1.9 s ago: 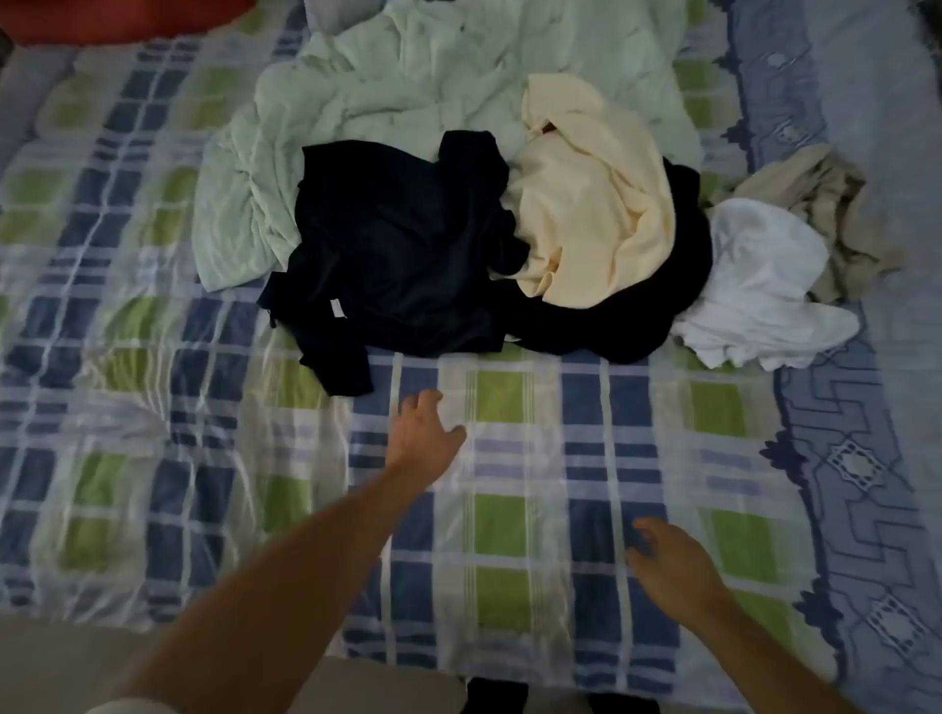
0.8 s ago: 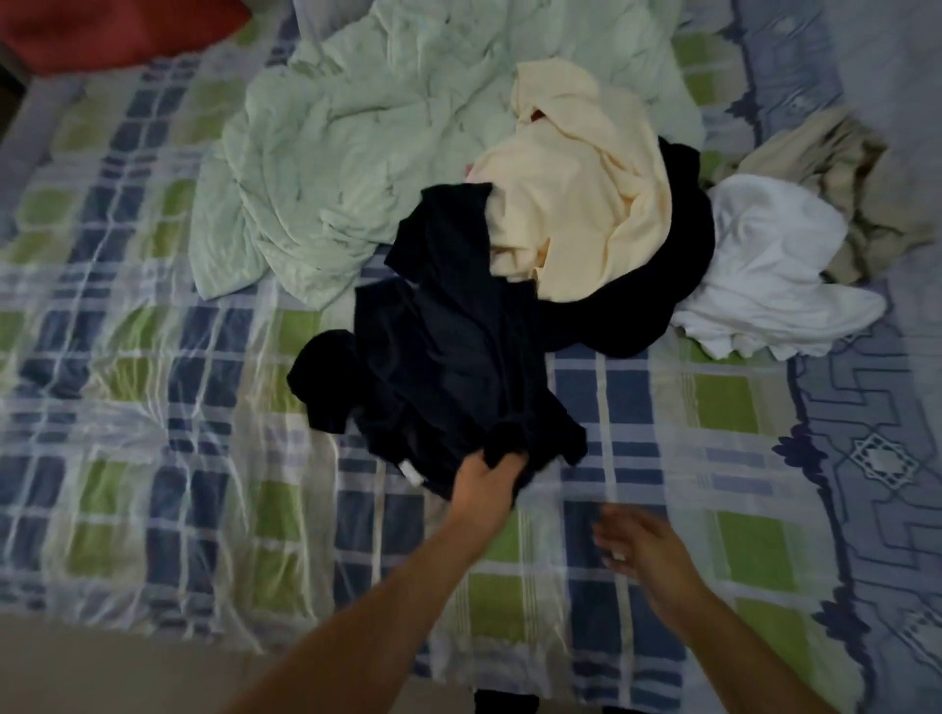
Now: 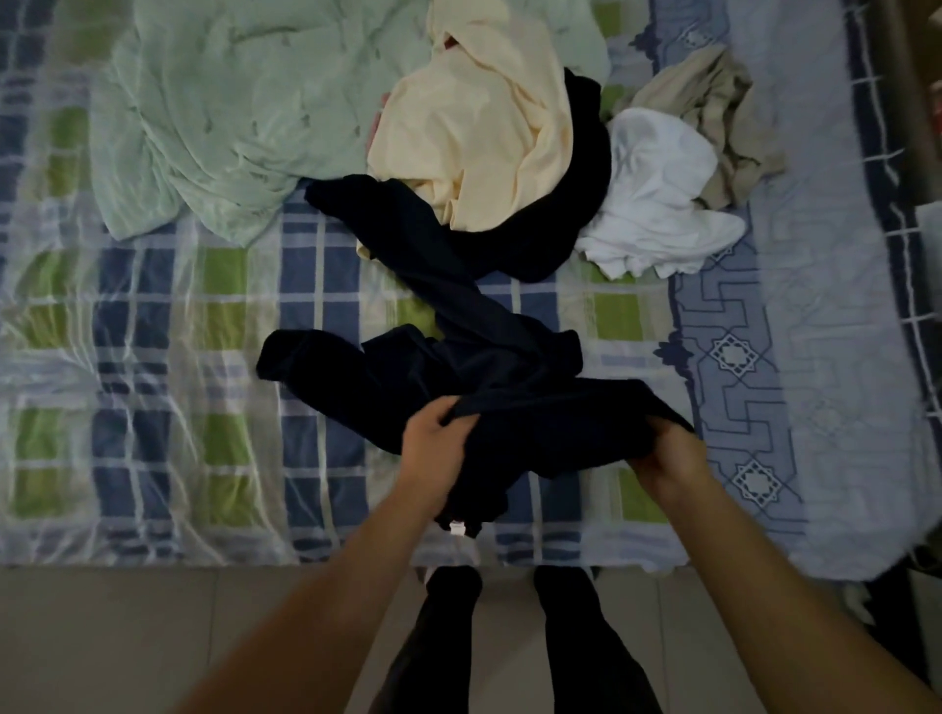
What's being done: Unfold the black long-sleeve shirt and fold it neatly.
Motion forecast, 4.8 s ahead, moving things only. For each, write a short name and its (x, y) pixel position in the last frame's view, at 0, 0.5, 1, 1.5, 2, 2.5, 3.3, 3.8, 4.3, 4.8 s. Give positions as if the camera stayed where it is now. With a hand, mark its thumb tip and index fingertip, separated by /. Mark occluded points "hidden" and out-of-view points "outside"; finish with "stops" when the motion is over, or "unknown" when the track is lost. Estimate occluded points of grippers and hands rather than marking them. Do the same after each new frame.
black long-sleeve shirt: (493, 397) (505, 386) (489, 394) (501, 409) (495, 397) (507, 394) (582, 454) (524, 517) outside outside
left hand: (477, 408)/(486, 404) (466, 388)/(466, 416) (543, 464)/(552, 449) (453, 417)/(438, 423) (409, 423)/(390, 422) (535, 474)/(533, 446) (462, 494)/(439, 505) (358, 563)/(320, 512) (390, 455)/(431, 423) (165, 562)/(80, 514)
right hand: (637, 413)/(625, 395) (667, 403)/(674, 389) (605, 458)/(610, 449) (637, 449)/(649, 455) (578, 444)/(584, 389) (543, 475)/(548, 476) (529, 408)/(547, 347) (519, 391)/(528, 380) (526, 510)/(553, 499) (716, 499)/(768, 498)

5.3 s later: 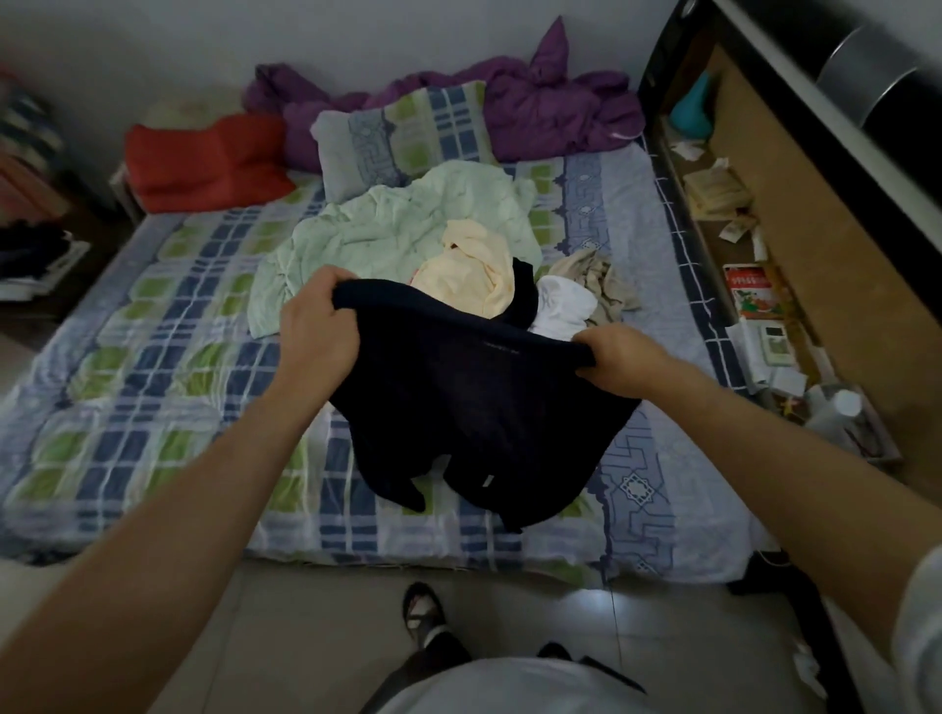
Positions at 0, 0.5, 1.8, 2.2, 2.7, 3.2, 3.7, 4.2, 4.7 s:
black long-sleeve shirt: (471, 400) (467, 431) (410, 575) (400, 611) (436, 566) (486, 451) (503, 412) (498, 422) (492, 418)
left hand: (334, 318)/(358, 291) (318, 308)/(336, 283) (224, 446)/(266, 433) (192, 441)/(221, 431) (312, 441)/(334, 432) (397, 380)/(389, 373) (437, 342)/(434, 347) (443, 341)/(442, 335) (470, 372)/(449, 338)
right hand: (581, 369)/(585, 367) (625, 387)/(617, 361) (603, 517)/(595, 511) (648, 521)/(610, 513) (570, 486)/(581, 486) (594, 398)/(586, 376) (574, 344)/(575, 351) (553, 350)/(551, 335) (536, 383)/(542, 354)

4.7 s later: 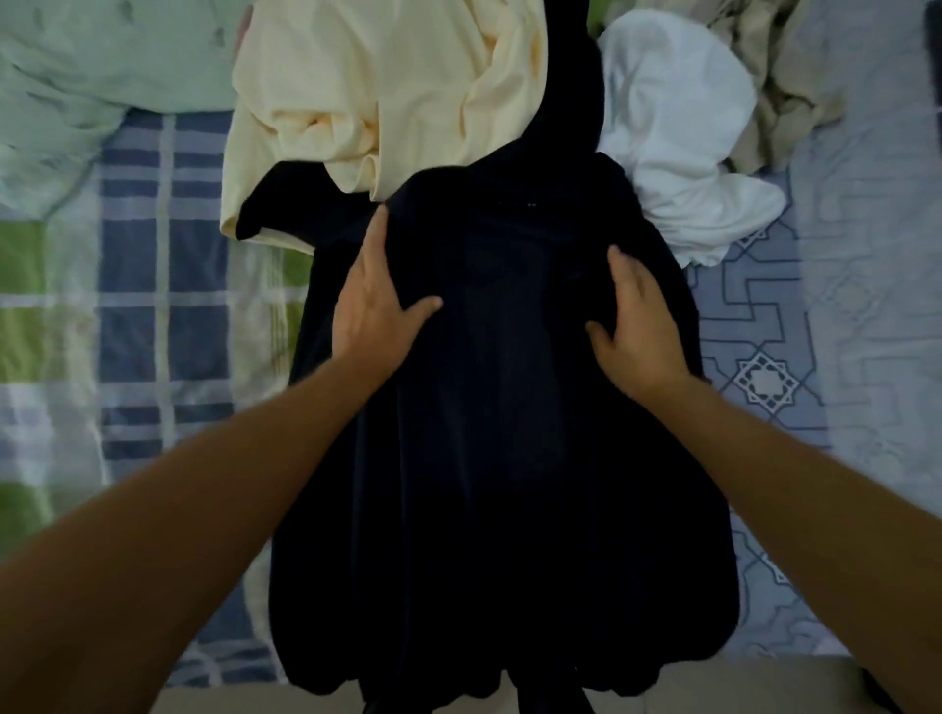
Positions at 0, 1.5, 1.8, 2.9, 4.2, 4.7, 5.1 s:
black long-sleeve shirt: (500, 420) (479, 434) (471, 409) (497, 390) (484, 490) (460, 512) (479, 475)
left hand: (440, 302)/(378, 211) (306, 383)/(309, 378) (140, 259)/(123, 264) (13, 340)/outside (422, 679)/(467, 658) outside outside
right hand: (596, 323)/(616, 253) (493, 296)/(534, 268) (467, 253)/(478, 288) (487, 408)/(517, 376) outside/(519, 673) outside/(493, 681) (525, 694)/(535, 682)

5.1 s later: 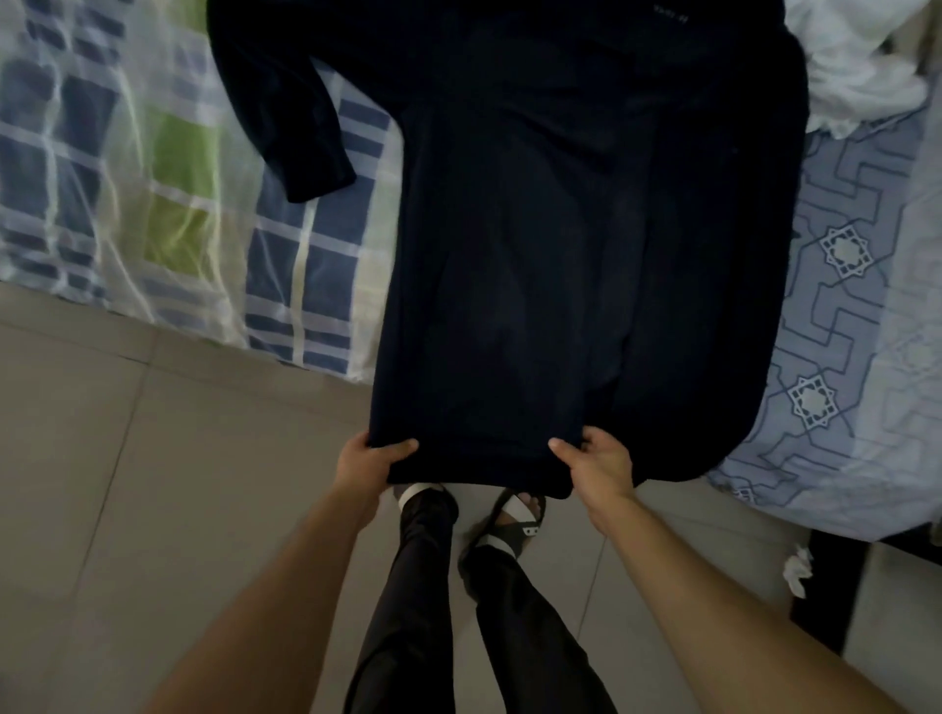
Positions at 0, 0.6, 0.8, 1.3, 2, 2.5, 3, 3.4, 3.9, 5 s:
black long-sleeve shirt: (589, 228) (582, 206) (591, 204) (588, 224) (614, 204) (610, 205) (599, 205) (597, 181) (609, 202) (591, 263)
left hand: (415, 445)/(398, 432) (427, 362)/(417, 350) (544, 289)/(544, 279) (697, 135)/(647, 109) (619, 92)/(618, 95) (636, 98)/(623, 99) (648, 71)/(636, 70) (645, 182)/(599, 189) (603, 371)/(603, 356) (590, 427)/(594, 419)
right hand: (550, 442)/(561, 438) (619, 416)/(632, 421) (609, 398)/(642, 401) (605, 400)/(610, 398) (843, 270)/(844, 293) (896, 201)/(897, 198) (815, 85)/(827, 83) (875, 305)/(903, 317) outside (629, 500)/(641, 489)

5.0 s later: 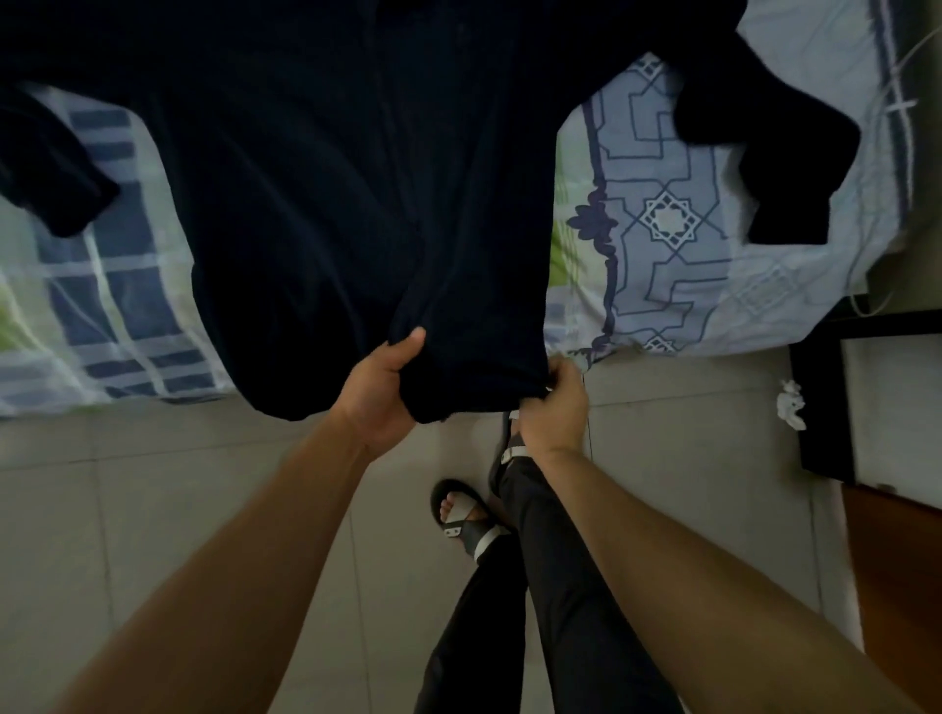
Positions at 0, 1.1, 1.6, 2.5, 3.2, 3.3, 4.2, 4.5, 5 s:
black long-sleeve shirt: (375, 169) (366, 137) (374, 151) (403, 60) outside outside (382, 85) (376, 100) (352, 80)
left hand: (427, 333)/(444, 326) (435, 299)/(432, 306) outside outside outside/(650, 16) outside/(652, 6) outside (467, 52)/(444, 62) (356, 246)/(356, 248)
right hand: (530, 393)/(530, 377) (594, 261)/(585, 257) (664, 75)/(649, 92) (845, 147)/(861, 150) outside outside (370, 266)/(366, 235) outside outside

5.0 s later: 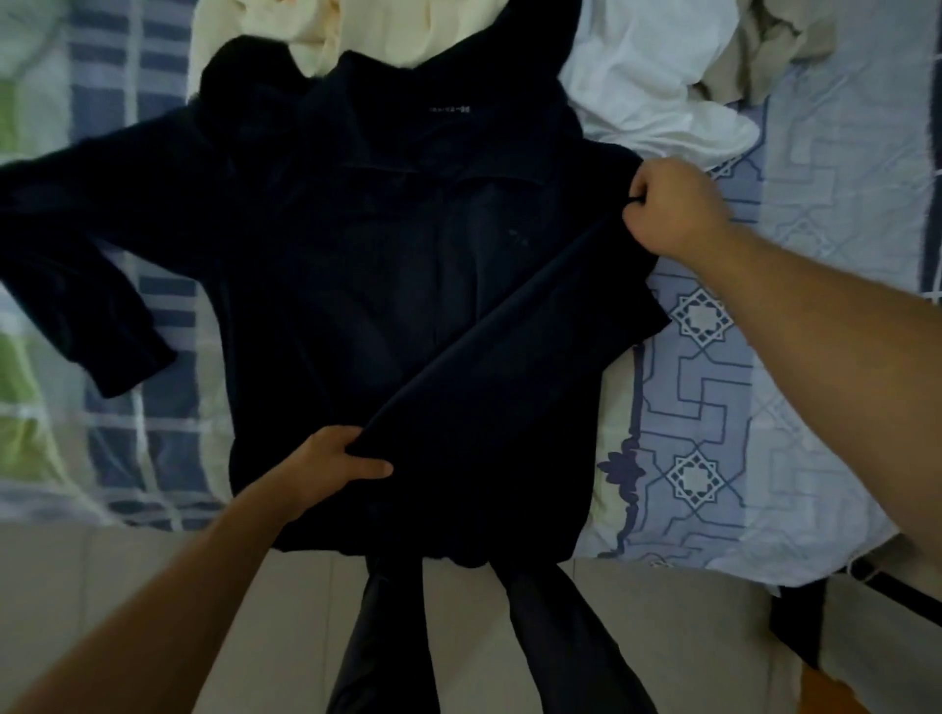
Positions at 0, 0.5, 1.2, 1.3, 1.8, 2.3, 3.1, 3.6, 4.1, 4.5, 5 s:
black long-sleeve shirt: (419, 317) (410, 319) (422, 325) (413, 329) (364, 321) (442, 317) (442, 316) (436, 318) (445, 314) (446, 309) (435, 318)
left hand: (394, 474)/(392, 454) (362, 468)/(358, 456) (155, 377)/(115, 393) (114, 345)/(56, 364) (38, 348)/(34, 300) (286, 417)/(308, 360) (458, 413)/(454, 379) (254, 274)/(260, 273) (298, 373)/(299, 370) (307, 438)/(315, 425) (251, 477)/(228, 482)
right hand: (640, 210)/(637, 205) (585, 286)/(599, 233) (389, 366)/(384, 339) (342, 345)/(336, 325) (179, 249)/(186, 264) (284, 297)/(252, 281) (485, 401)/(483, 396) (519, 446)/(514, 441) (528, 465)/(544, 482) (540, 460)/(540, 477) (580, 500)/(588, 518)

